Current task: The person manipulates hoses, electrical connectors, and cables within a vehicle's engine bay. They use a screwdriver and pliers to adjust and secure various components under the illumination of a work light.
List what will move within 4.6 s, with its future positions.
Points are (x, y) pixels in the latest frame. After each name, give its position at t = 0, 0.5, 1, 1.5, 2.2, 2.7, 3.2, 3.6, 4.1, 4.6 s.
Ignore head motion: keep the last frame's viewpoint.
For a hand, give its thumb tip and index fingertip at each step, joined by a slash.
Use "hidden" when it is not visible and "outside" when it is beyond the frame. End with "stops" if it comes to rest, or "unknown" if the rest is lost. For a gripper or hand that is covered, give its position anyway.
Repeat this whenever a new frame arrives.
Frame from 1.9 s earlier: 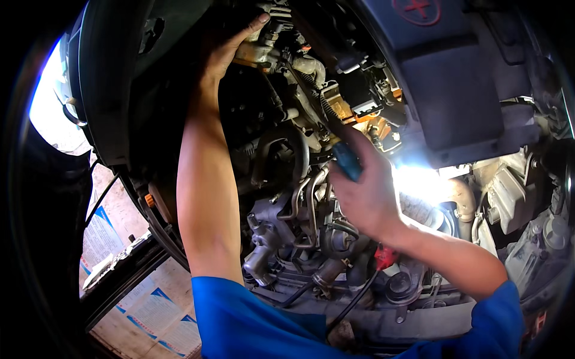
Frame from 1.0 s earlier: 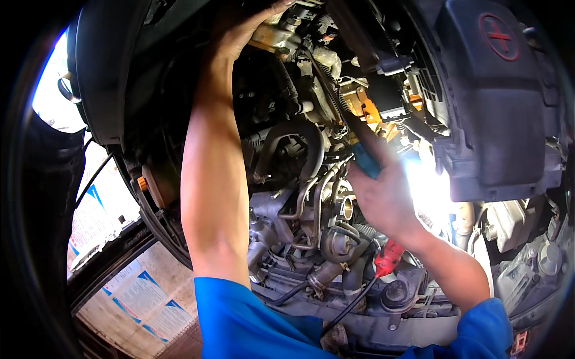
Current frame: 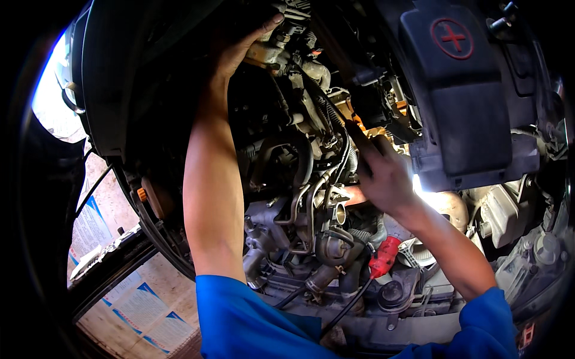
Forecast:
screwdriver with teal and yellow handle: (349, 127) (352, 141) (331, 149) (328, 176) hidden hidden hidden hidden hidden hidden
coolant hose with metal fitting: (266, 55) (266, 56) (266, 56) (272, 57) (274, 53) (279, 54) (280, 49) (279, 50) (285, 45) (270, 54)
left hand: (279, 18)/(268, 22) (274, 22)/(273, 21) (282, 17)/(264, 12) (283, 16)/(272, 12) (255, 19)/(236, 20) outside/(272, 26) outside/(269, 22) outside/(268, 25) (288, 15)/(278, 1) (261, 3)/(257, 17)
right hand: (363, 167)/(353, 134) (352, 163)/(350, 132) (327, 172)/(341, 129) (329, 204)/(334, 158) unknown

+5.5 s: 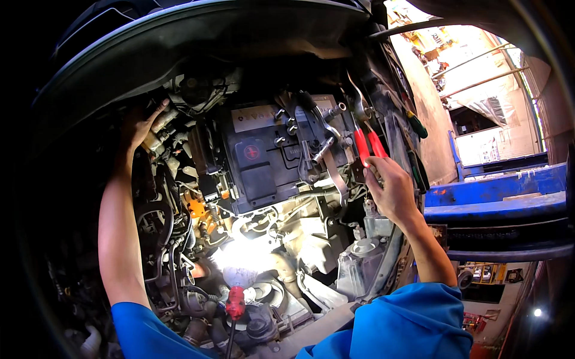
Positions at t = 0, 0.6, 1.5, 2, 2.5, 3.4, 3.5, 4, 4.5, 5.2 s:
dark metal pliers: hidden hidden hidden hidden hidden (214, 229) (203, 231) (193, 226) (186, 213) (181, 207)
coolant hose with metal fitting: (153, 144) (153, 143) (152, 143) (155, 141) (164, 143) (162, 155) (162, 156) hidden hidden (154, 171)
left hand: (167, 101)/(153, 111) (167, 100)/(153, 114) (167, 102)/(154, 114) (172, 101)/(158, 122) (176, 99)/(167, 103) (177, 112)/(164, 105) (179, 112)/(161, 110) (178, 85)/(155, 79) (167, 109)/(153, 112) (164, 178)/(158, 152)
right hand: (368, 171)/(370, 160) (371, 170)/(381, 149) (417, 147)/(420, 135) (404, 87)/(410, 83) (425, 87)/(427, 91) (229, 262)/(232, 271) (220, 262)/(222, 271) (196, 243)/(200, 246) (195, 245)/(192, 250) (195, 248)/(175, 231)

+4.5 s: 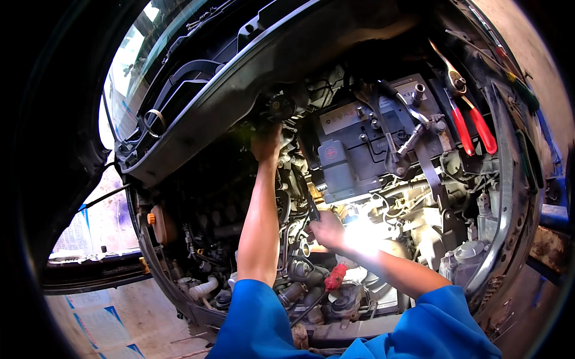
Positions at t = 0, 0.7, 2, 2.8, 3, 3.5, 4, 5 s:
dark metal pliers: (308, 197) (303, 193) (298, 192) (298, 188) (299, 187) (300, 187) (303, 190) (304, 192)
left hand: (281, 118)/(272, 121) (282, 172)/(276, 153) (279, 176)/(278, 162) (279, 178)/(279, 162) (280, 178)/(279, 162) (281, 182)/(280, 165) stops
right hand: (311, 224)/(310, 228) (309, 226)/(296, 211) (308, 229)/(293, 212) (302, 206)/(293, 211) (303, 201)/(294, 208) (302, 213)/(300, 216) (314, 217)/(310, 220) (319, 221)/(314, 223)

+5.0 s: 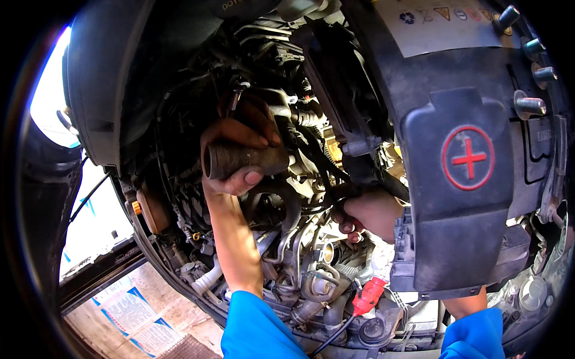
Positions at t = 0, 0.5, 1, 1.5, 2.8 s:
coolant hose with metal fitting: (245, 161) (246, 164) (245, 163) (244, 164) (277, 123)
left hand: (264, 186)/(264, 143) (265, 185)/(261, 144) (264, 189)/(264, 145) (264, 191)/(260, 148) (297, 113)/(308, 106)
right hand: (347, 215)/(340, 217) (345, 212)/(339, 214) (322, 213)/(313, 211) (323, 216)/(320, 216) (332, 196)/(327, 206)

